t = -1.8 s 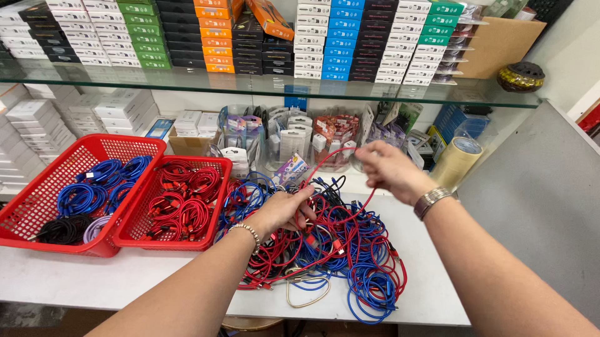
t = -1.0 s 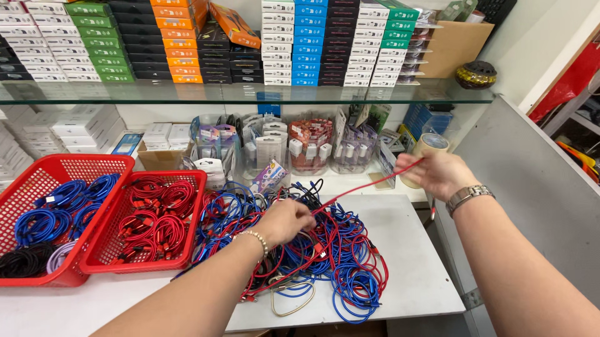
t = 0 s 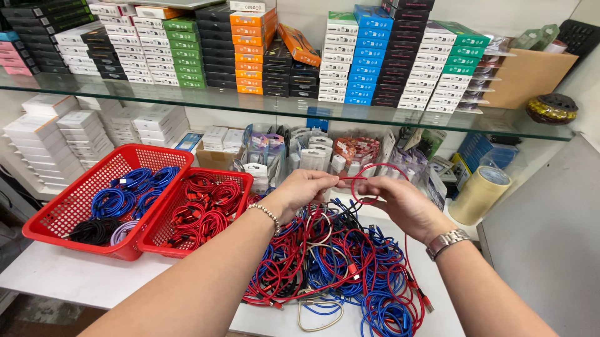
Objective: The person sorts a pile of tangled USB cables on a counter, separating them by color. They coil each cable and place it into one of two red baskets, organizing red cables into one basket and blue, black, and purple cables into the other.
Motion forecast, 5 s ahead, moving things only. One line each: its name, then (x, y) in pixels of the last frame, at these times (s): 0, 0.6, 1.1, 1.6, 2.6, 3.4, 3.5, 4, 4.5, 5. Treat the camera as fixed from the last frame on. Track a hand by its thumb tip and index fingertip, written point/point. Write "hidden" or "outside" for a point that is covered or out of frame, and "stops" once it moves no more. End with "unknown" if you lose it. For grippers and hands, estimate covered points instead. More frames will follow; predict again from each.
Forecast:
red braided USB cable: (367, 170) (403, 194) (369, 172) (382, 156) (357, 192) (353, 176) (354, 179) (361, 176) (337, 157) (372, 178)
left hand: (338, 179)/(344, 188) (315, 171)/(321, 176) (348, 197)/(347, 203) (339, 208)/(343, 215) (358, 208)/(361, 215) (291, 149)/(297, 157) (283, 151)/(287, 158) (308, 156)/(312, 163) (313, 185)/(321, 197) (361, 170)/(375, 188)
right hand: (373, 178)/(374, 193) (433, 196)/(434, 215) (378, 170)/(368, 179) (397, 160)/(395, 147) (359, 170)/(359, 174) (381, 186)/(388, 206) (397, 195)/(401, 211) (409, 204)/(431, 165) (352, 151)/(346, 158) (366, 165)/(360, 160)

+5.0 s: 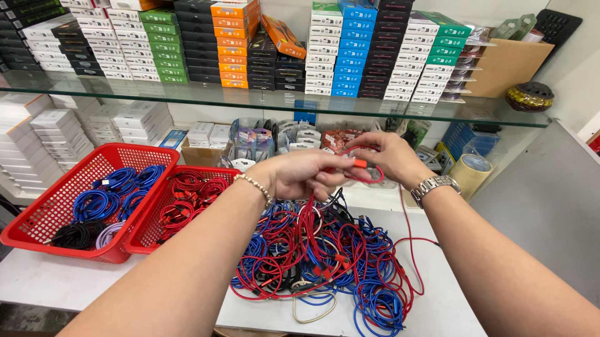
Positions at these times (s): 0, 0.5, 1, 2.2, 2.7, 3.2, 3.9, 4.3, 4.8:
red braided USB cable: (361, 167) (334, 165) (330, 153) (351, 164) (320, 178) (311, 130) (261, 165) (288, 162) (289, 158)
left hand: (350, 159)/(364, 176) (311, 144)/(326, 151) (218, 157)/(234, 153) (264, 144)/(277, 148) (326, 152)/(325, 181) (276, 136)/(272, 156) (258, 128)/(272, 127) (275, 167)/(286, 171) (271, 117)/(282, 121)
right hand: (354, 154)/(349, 149) (354, 144)/(347, 154) (409, 159)/(404, 171) (423, 144)/(423, 151) (344, 167)/(332, 139) (342, 128)/(342, 136) (263, 213)/(254, 222) (300, 155)/(302, 168) (310, 159)/(307, 170)

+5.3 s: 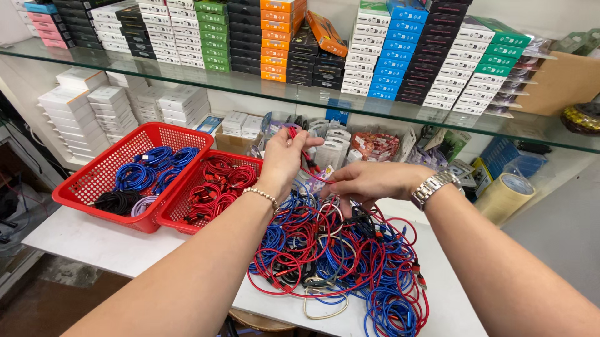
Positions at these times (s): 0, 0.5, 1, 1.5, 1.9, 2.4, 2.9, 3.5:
red braided USB cable: (309, 164) (381, 170) (333, 140) (344, 177) (358, 160) (326, 152) (315, 160) (281, 142)
left hand: (304, 131)/(308, 135) (396, 163)/(390, 184) (300, 110)/(308, 107) (344, 166)/(336, 172) (346, 128)/(348, 142) (297, 120)/(304, 123) (286, 142)/(290, 138) (263, 127)/(268, 122)
right hand: (330, 190)/(321, 202) (408, 142)/(400, 146) (390, 183)/(372, 192) (368, 173)/(370, 187) (405, 162)/(390, 170) (380, 198)/(378, 205) (428, 170)/(425, 170) (357, 249)/(359, 260)

